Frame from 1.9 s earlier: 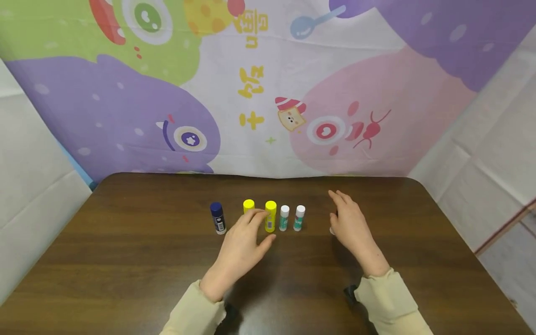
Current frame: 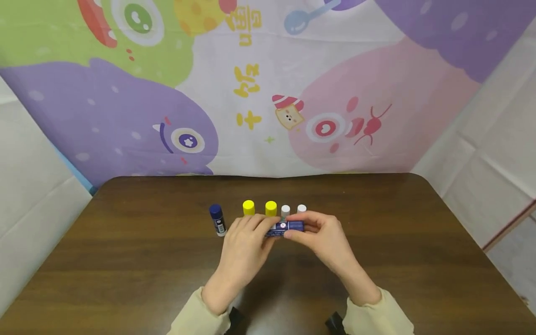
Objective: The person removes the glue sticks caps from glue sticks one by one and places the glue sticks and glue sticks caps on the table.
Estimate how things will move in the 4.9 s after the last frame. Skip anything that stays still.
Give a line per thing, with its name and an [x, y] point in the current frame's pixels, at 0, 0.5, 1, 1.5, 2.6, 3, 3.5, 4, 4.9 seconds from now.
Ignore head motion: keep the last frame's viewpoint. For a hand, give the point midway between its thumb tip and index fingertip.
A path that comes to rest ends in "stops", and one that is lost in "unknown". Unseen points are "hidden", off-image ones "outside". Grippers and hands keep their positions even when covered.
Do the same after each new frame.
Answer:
dark blue glue stick: [278, 229] [274, 233] [273, 235] [277, 237] [266, 237] [244, 222] [214, 209] [200, 209] [196, 216]
dark blue glue stick cap: [296, 226] [293, 231] [296, 232] [302, 235] [305, 228] [318, 221] [325, 212] [329, 216] [323, 217]
left hand: [276, 224] [275, 229] [276, 233] [280, 237] [265, 234] [245, 221] [218, 209] [204, 207] [198, 212]
right hand: [282, 222] [280, 228] [282, 229] [287, 232] [291, 227] [304, 218] [311, 208] [315, 213] [313, 214]

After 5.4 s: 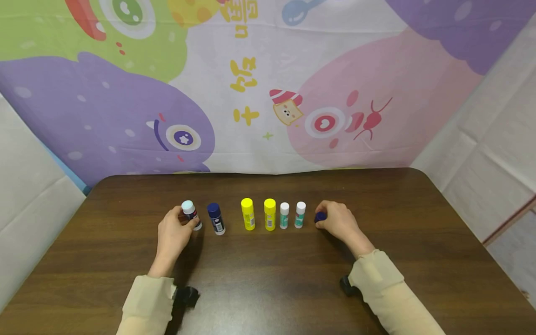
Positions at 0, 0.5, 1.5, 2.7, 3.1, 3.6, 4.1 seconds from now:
dark blue glue stick: [216, 221] [216, 221] [216, 220] [255, 229] stops
dark blue glue stick cap: [214, 208] [214, 208] [213, 209] [270, 223] [274, 225] stops
left hand: [195, 212] [187, 205] [218, 210] [261, 225] [262, 225] [262, 226] [263, 229]
right hand: [311, 215] [312, 214] [292, 206] [263, 219] [262, 224] stops

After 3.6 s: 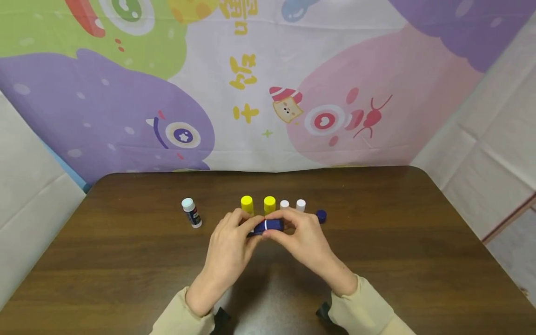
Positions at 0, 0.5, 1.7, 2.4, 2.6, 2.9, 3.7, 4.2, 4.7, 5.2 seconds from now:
dark blue glue stick: [259, 227] [257, 228] [223, 208] [219, 208] stops
dark blue glue stick cap: [275, 224] [275, 224] [311, 209] [337, 209] [336, 211] stops
yellow glue stick: [248, 209] [248, 209] [248, 209] [248, 209] [248, 209] [248, 209] [248, 209] [248, 209] [249, 212] [255, 218]
yellow glue stick cap: [247, 201] [247, 201] [247, 201] [247, 201] [247, 201] [247, 201] [247, 201] [247, 201] [247, 201] [259, 209]
left hand: [262, 224] [262, 227] [228, 203] [221, 205] [220, 205] [219, 207] [218, 220] [237, 221] [250, 209] [258, 217]
right hand: [262, 225] [263, 226] [299, 208] [328, 204] [328, 207] [326, 209] [326, 208] [329, 204] [311, 198] [282, 212]

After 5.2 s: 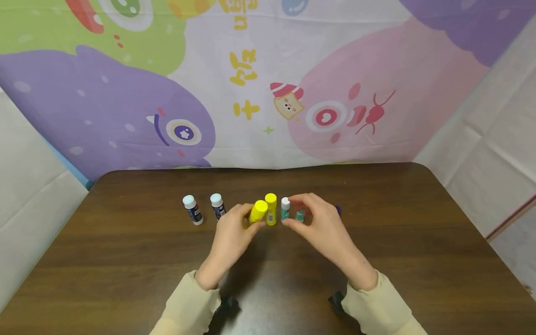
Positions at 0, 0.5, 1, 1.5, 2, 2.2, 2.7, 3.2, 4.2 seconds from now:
yellow glue stick: [255, 216] [266, 224] [267, 225] [267, 226] [266, 227] [265, 228] [265, 228] [264, 229] [261, 223]
yellow glue stick cap: [260, 207] [283, 221] [284, 223] [284, 224] [284, 225] [284, 225] [285, 225] [287, 225] [298, 218]
left hand: [259, 215] [269, 221] [272, 222] [273, 224] [273, 224] [274, 225] [273, 226] [274, 225] [266, 222]
right hand: [283, 210] [271, 220] [272, 223] [271, 226] [272, 226] [272, 227] [273, 227] [275, 226] [287, 220]

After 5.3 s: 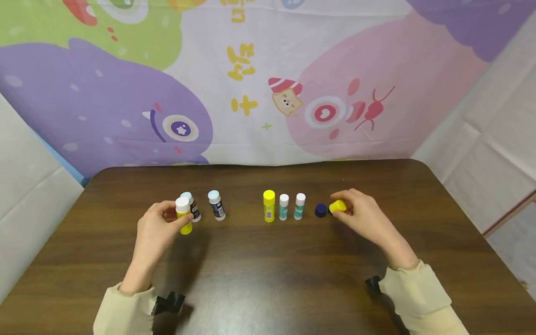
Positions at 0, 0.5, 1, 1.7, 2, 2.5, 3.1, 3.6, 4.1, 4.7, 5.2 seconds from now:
yellow glue stick: [184, 216] [172, 212] [173, 211] stops
yellow glue stick cap: [338, 207] [350, 206] [349, 207] stops
yellow glue stick cap: [269, 195] [269, 195] [269, 195] [269, 195] [269, 195] [269, 195] [270, 199] [276, 201] [280, 206] [284, 211] [286, 211]
left hand: [189, 209] [176, 207] [176, 206] [177, 197] [197, 190] [261, 202] [270, 202] [266, 203] [267, 204] [269, 208] [270, 208]
right hand: [326, 204] [340, 202] [341, 203] [337, 202] [335, 193] [285, 190] [266, 196] [273, 199] [273, 205] [272, 210] [276, 213]

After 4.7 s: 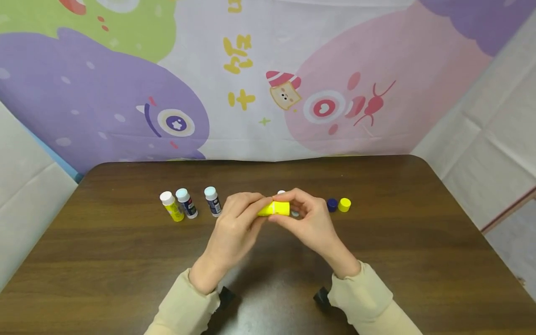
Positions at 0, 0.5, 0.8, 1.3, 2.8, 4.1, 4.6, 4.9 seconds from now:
yellow glue stick: [266, 209] [266, 210] [267, 212] [258, 204] [237, 208] [234, 204] stops
yellow glue stick cap: [282, 208] [284, 209] [286, 211] [304, 201] [316, 214] hidden hidden hidden
small green glue stick with white cap: [297, 204] [297, 204] [297, 204] [297, 204] [297, 204] [297, 204] [290, 208] [277, 211]
left hand: [266, 205] [268, 206] [270, 207] [257, 202] [235, 203] [240, 193] [266, 207] [274, 210]
right hand: [270, 208] [273, 210] [276, 214] [287, 204] [309, 213] [294, 195] [290, 200] [282, 205]

